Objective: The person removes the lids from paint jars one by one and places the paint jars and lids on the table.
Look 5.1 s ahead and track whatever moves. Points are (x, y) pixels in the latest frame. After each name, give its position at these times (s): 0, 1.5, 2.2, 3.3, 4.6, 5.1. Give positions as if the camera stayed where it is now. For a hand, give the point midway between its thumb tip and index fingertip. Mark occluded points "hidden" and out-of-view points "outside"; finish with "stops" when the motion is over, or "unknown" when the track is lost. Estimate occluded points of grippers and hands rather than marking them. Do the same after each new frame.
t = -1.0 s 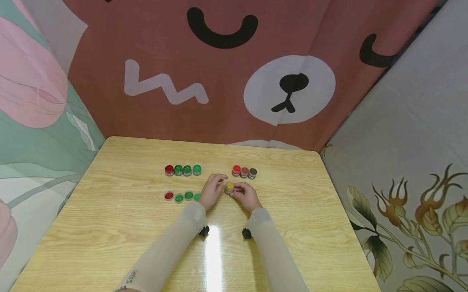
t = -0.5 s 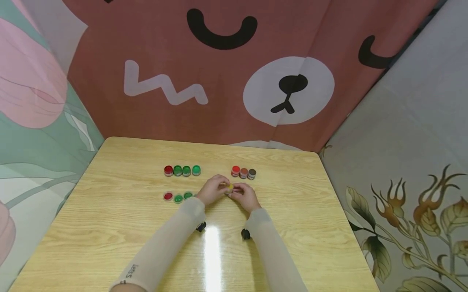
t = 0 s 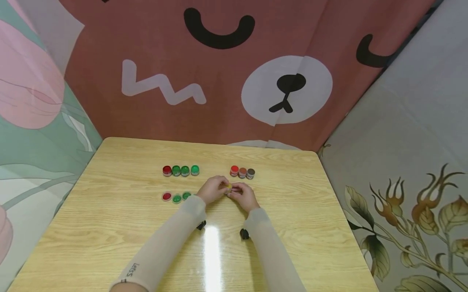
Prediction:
yellow paint jar: (228, 191) (226, 184) (223, 177) (223, 172) stops
yellow jar lid: (229, 187) hidden (220, 202) stops
left hand: (230, 189) (225, 200) (223, 203) (225, 200) (235, 173) (235, 178)
right hand: (230, 191) (229, 185) (227, 178) (231, 178) (238, 178) (239, 180)

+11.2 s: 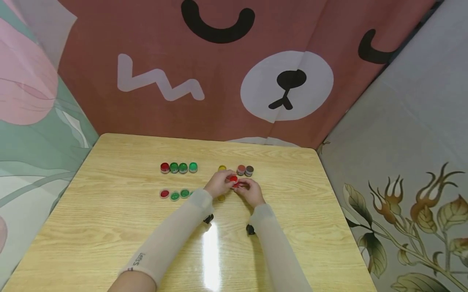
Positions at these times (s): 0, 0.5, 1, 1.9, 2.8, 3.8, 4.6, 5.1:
bright red paint jar: (236, 186) (236, 182) (234, 178) (233, 173) (230, 170) stops
bright red jar lid: (233, 178) (229, 183) (229, 196) (232, 202) stops
left hand: (238, 179) (234, 184) (234, 196) (233, 199) (232, 200) (238, 179) (241, 171) (241, 178)
right hand: (238, 185) (238, 183) (238, 180) (236, 176) (234, 173) (247, 178) stops

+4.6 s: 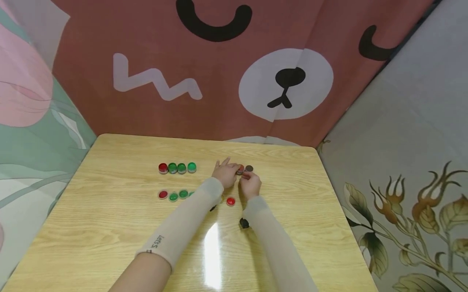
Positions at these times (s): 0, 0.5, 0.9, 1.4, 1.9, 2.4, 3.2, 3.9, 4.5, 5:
reddish-brown paint jar: (240, 170) (240, 174) (239, 179) (239, 180) (239, 184) stops
left hand: (241, 171) (241, 178) (241, 180) (237, 182) (237, 186) stops
right hand: (244, 176) (245, 178) (244, 179) (244, 181) (244, 184) stops

